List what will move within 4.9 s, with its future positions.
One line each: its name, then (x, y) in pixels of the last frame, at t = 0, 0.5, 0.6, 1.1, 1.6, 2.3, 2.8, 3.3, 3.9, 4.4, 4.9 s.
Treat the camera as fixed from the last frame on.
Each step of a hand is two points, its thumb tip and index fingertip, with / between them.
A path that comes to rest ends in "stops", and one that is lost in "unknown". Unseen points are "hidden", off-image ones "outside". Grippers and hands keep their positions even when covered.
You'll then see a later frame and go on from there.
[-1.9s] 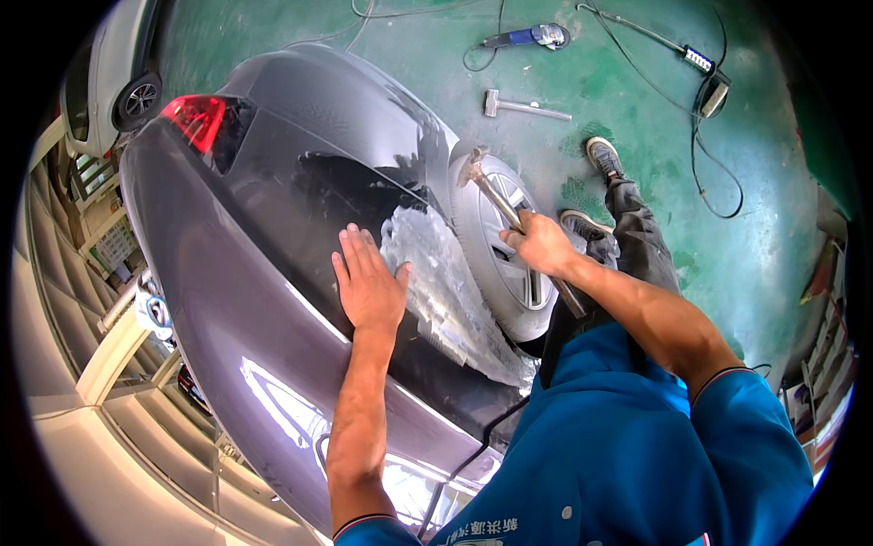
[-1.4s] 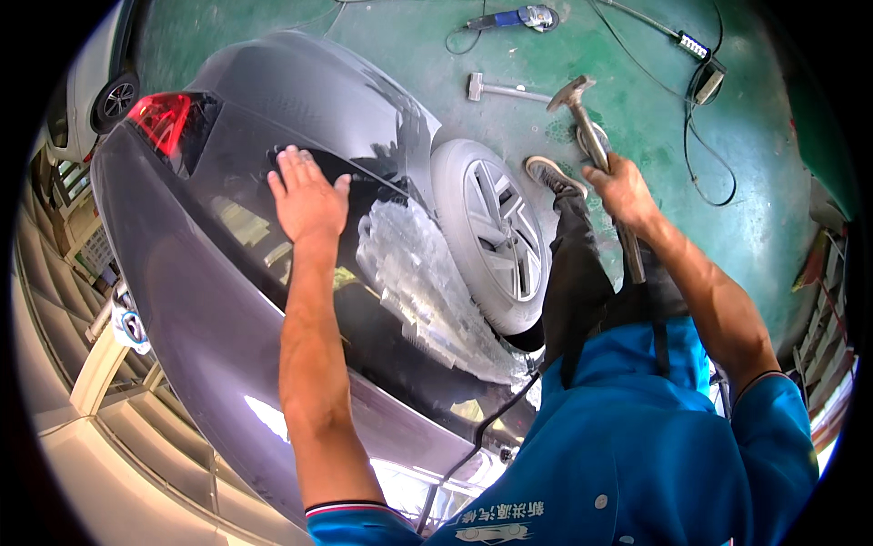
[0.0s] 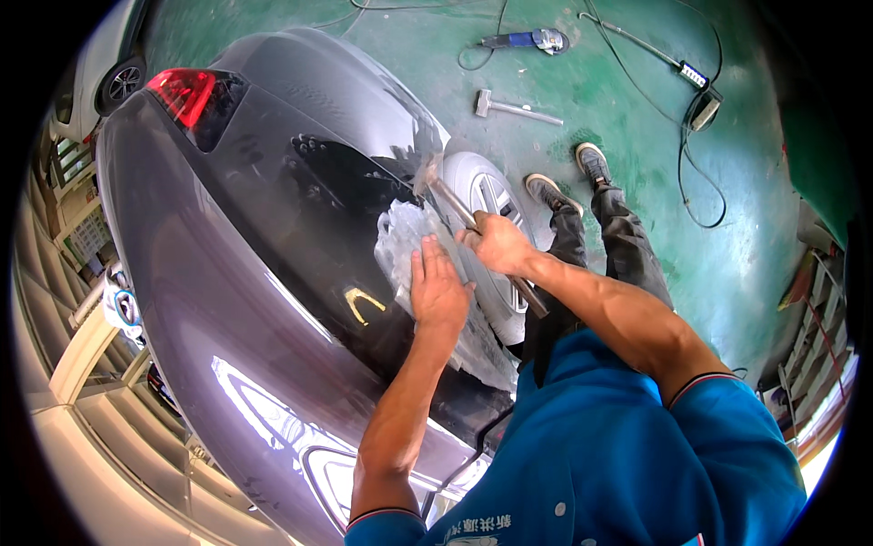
long-handled metal body hammer: (482, 235) (485, 238) (484, 245) (469, 238) (471, 236) (477, 252) (478, 250) (467, 261) (470, 266) (619, 202) (621, 188)
left hand: (471, 283)/(440, 246) (471, 283)/(442, 245) (465, 284)/(437, 246) (434, 294)/(402, 253) (441, 303)/(408, 264) (451, 321)/(421, 284) (452, 321)/(422, 284) (424, 301)/(392, 264) (420, 327)/(389, 287) (291, 137)/(246, 116) (423, 268)/(393, 221)
right hand: (461, 235)/(476, 234) (463, 243)/(479, 243) (461, 245)/(477, 244) (447, 246)/(464, 240) (450, 239)/(467, 235) (462, 262)/(481, 256) (462, 258)/(477, 250) (452, 272)/(470, 264) (464, 282)/(477, 269) (596, 192)/(602, 197) (597, 173)/(604, 185)

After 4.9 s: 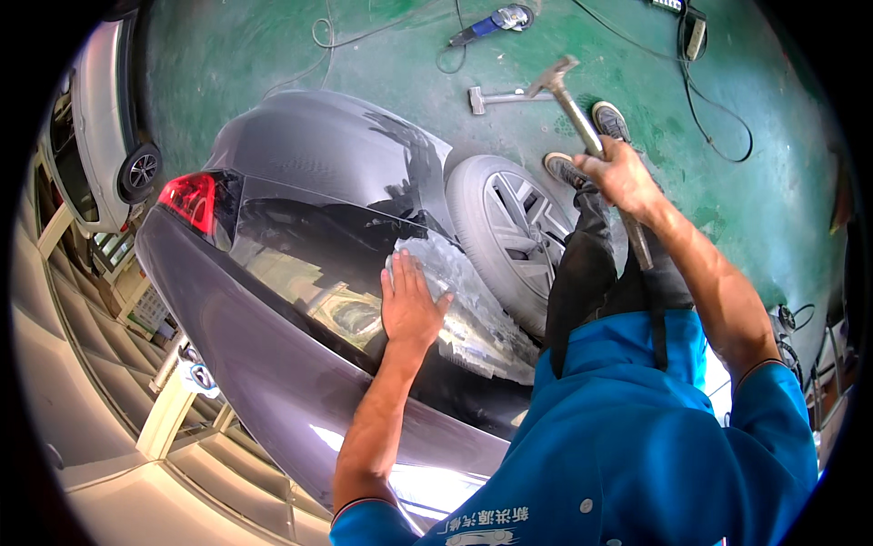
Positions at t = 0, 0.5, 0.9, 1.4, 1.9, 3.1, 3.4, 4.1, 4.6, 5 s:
long-handled metal body hammer: (608, 164) (518, 252) (494, 264) (483, 268) (486, 266) (518, 282) (512, 295) (509, 288) (504, 289) (505, 297)
left hand: (444, 289)/(407, 254) (480, 316)/(448, 283) unknown
right hand: (577, 157)/(592, 166) (494, 256)/(512, 250) (473, 273)/(488, 264) (468, 283)/(483, 269) (472, 282)/(486, 269) (503, 294)/(517, 282) (496, 305)/(512, 292) (495, 301)/(512, 287) (491, 305)/(508, 290) (494, 311)/(510, 297)

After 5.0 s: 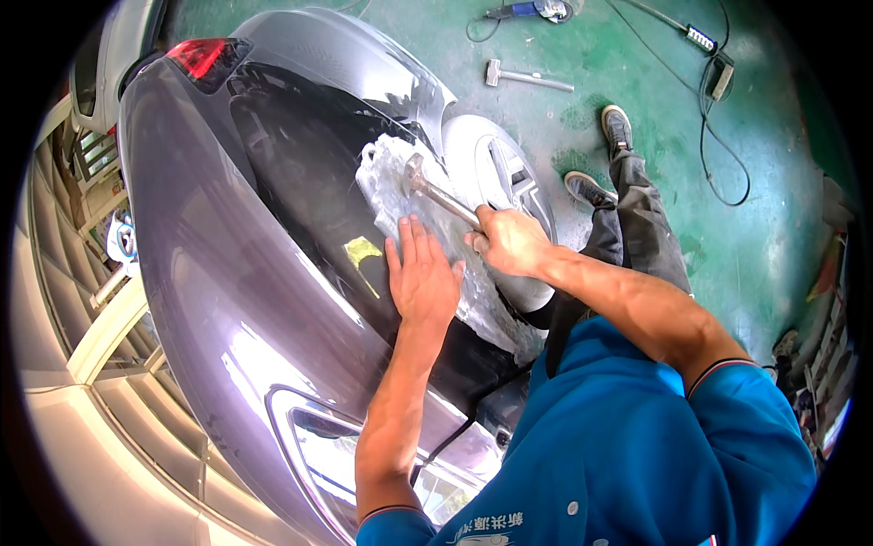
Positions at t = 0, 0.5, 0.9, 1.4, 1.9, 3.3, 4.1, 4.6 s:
long-handled metal body hammer: (483, 225) (482, 222) (465, 227) (465, 225) (458, 217) (626, 157) (607, 158) (611, 148)
right hand: (468, 236)/(488, 229) (469, 235)/(487, 227) (457, 237)/(473, 227) (455, 228)/(470, 220) (448, 217)/(465, 210) (602, 152)/(615, 159) (581, 155)/(600, 165) (588, 145)/(603, 155)

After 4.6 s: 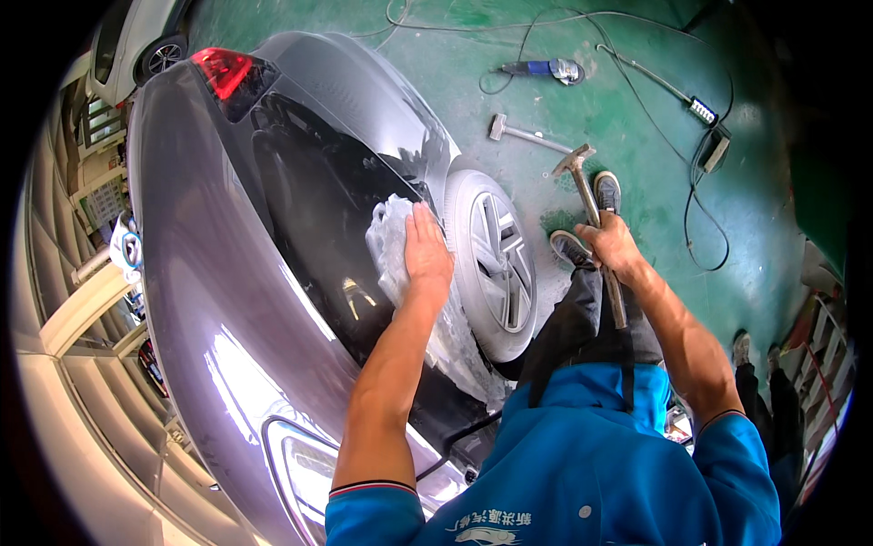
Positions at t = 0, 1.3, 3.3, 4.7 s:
long-handled metal body hammer: (599, 232) (469, 232) (504, 311) (584, 328)
left hand: (452, 256)/(431, 220) (512, 310)/(481, 285) (548, 390)/(527, 372) (491, 402)/(475, 382)
right hand: (578, 227)/(590, 237) (446, 233)/(466, 241) (488, 325)/(502, 309) (575, 343)/(585, 331)

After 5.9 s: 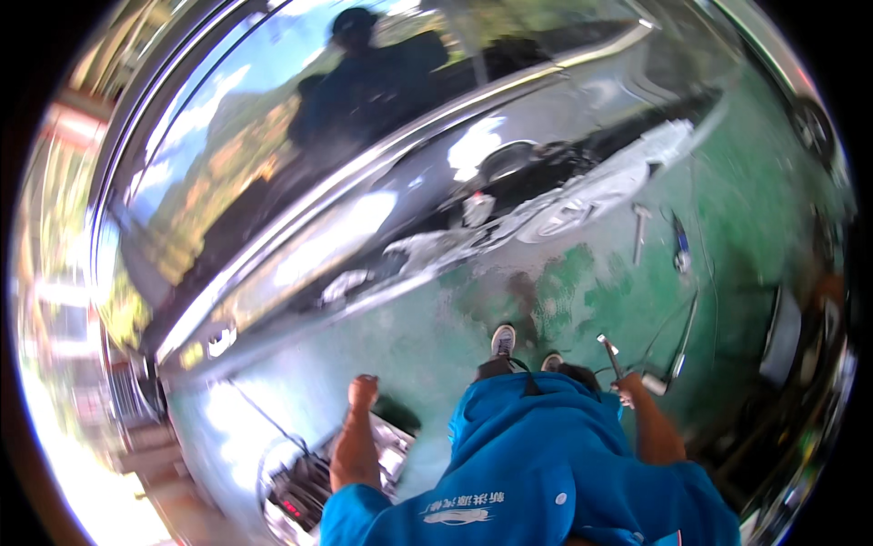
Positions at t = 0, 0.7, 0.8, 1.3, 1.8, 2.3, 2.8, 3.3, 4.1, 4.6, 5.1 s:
long-handled metal body hammer: (617, 370) (590, 366) (587, 369) (538, 385) (462, 424) (457, 432) (436, 448) (400, 491) (385, 494) (430, 434) (405, 459)
left hand: (382, 381)/(380, 380) (461, 482)/(461, 482) (458, 485)/(458, 485) (431, 491)/(436, 490) (431, 497)/(436, 493) (454, 506)/(454, 506) (424, 491)/(428, 487) (384, 494)/(390, 490) (365, 508)/(368, 499) (418, 433)/(422, 435) (409, 444)/(411, 442)
right hand: (615, 387)/(622, 393) (599, 372)/(604, 371) (592, 374)/(598, 374) (533, 397)/(541, 396) (461, 436)/(470, 431) (455, 446)/(463, 437) (438, 462)/(441, 451) (405, 508)/(389, 498) (415, 479)/(414, 469) (485, 463)/(491, 447) (525, 433)/(528, 425)

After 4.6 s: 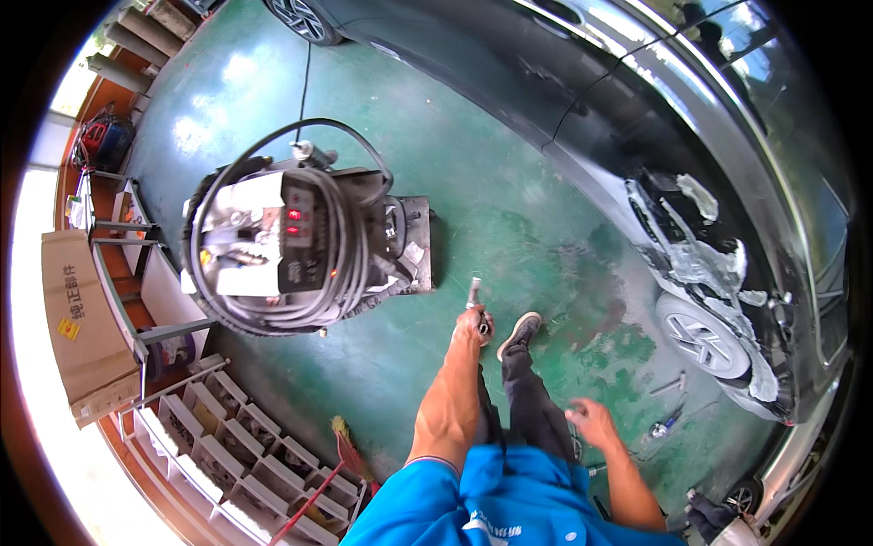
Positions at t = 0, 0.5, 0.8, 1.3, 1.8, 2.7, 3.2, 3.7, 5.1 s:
long-handled metal body hammer: (476, 311) (393, 291) (393, 291) (393, 291) hidden hidden hidden hidden hidden
thin dark-handled screwdriver: hidden hidden hidden (222, 245) (591, 376) (583, 488) (606, 505) (606, 498) (697, 484)
left hand: (479, 301)/(481, 307) (464, 300)/(461, 298) (239, 274)/(239, 264) (230, 262)/(229, 257) (589, 380)/(591, 372) (573, 333)/(559, 333) (709, 348)/(702, 346) (697, 381)/(691, 375) (745, 413)/(745, 408)
right hand: (567, 414)/(572, 402) (577, 413)/(577, 408) (583, 380)/(582, 377) (583, 391)/(582, 393) (571, 392)/(587, 358) (579, 491)/(574, 489) (605, 504)/(599, 503) (611, 494)/(608, 492) (696, 484)/(694, 485)

